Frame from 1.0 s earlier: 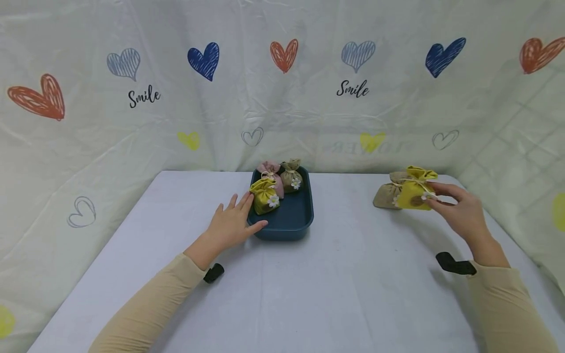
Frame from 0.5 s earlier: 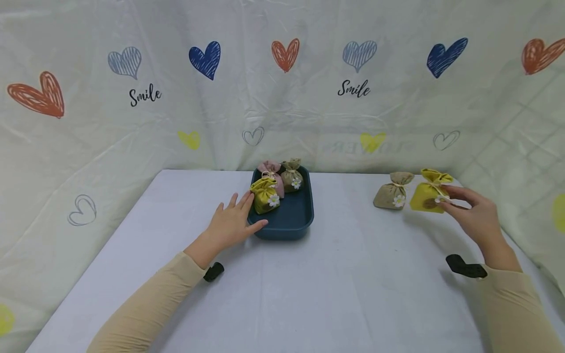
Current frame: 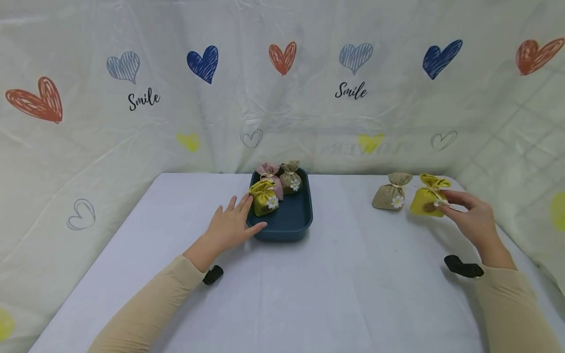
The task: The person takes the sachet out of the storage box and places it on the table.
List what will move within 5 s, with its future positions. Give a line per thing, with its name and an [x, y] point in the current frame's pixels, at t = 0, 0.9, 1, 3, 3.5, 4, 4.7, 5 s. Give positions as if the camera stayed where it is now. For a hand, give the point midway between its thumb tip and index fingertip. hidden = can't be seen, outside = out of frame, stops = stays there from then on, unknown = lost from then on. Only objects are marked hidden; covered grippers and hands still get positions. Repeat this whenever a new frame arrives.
right hand: [448, 198] [447, 198] [447, 197] [451, 202] [459, 204] [458, 199] [432, 192] [416, 189]

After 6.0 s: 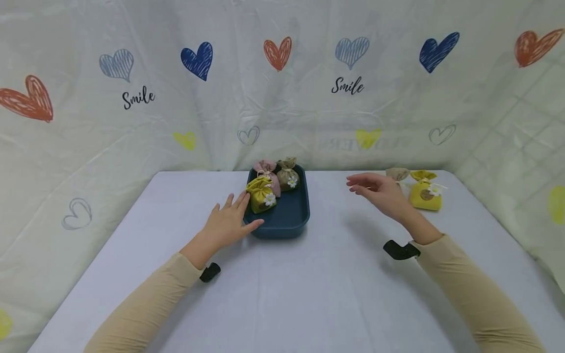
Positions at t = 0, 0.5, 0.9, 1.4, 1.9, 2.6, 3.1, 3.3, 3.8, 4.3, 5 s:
right hand: [357, 184] [334, 187] [319, 191] [302, 194] [291, 194] [281, 196] [277, 194] [275, 191] [274, 191] [273, 195] [274, 196]

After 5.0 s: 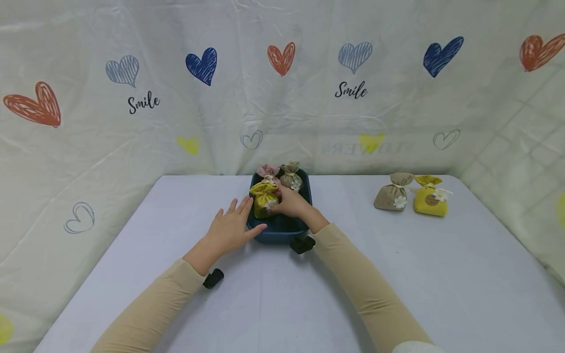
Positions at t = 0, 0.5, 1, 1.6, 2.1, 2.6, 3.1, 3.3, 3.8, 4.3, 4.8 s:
yellow sachet with white flower: [265, 200] [265, 200] [267, 196] [275, 190] [279, 191] [280, 194] [287, 195] [292, 193] [303, 194] [317, 197] [333, 198]
right hand: [277, 200] [275, 202] [278, 197] [285, 192] [290, 193] [292, 195] [299, 196] [305, 195] [318, 196] [331, 200] [348, 199]

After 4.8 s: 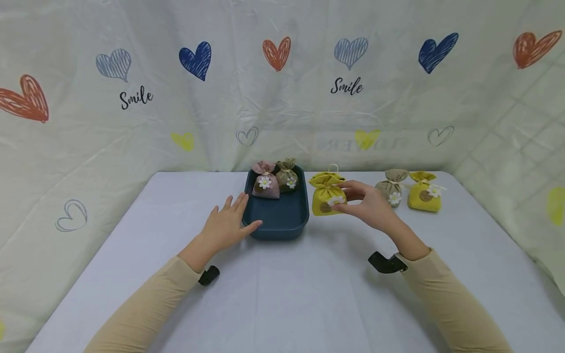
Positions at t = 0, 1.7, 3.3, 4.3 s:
yellow sachet with white flower: [328, 195] [374, 195] [394, 207] [393, 213]
right hand: [343, 196] [391, 197] [410, 208] [409, 215]

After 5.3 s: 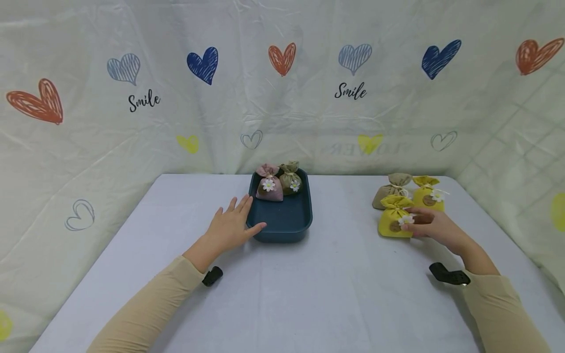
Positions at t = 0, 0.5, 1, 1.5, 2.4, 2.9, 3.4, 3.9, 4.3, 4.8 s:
right hand: [412, 219] [413, 220] [414, 220] [420, 218] [420, 210] [407, 200] [390, 200] [373, 197] [353, 192] [327, 188]

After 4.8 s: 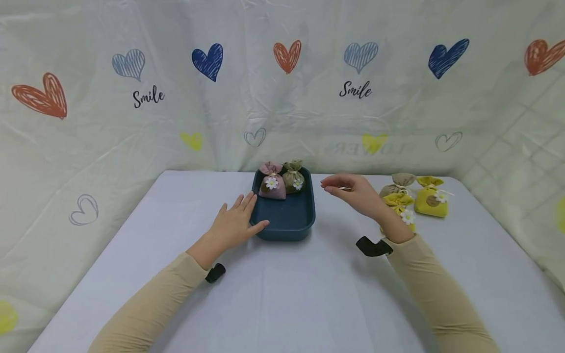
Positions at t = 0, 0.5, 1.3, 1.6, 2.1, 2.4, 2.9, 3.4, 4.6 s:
right hand: [331, 187] [312, 188] [295, 168] [291, 171] [286, 175] stops

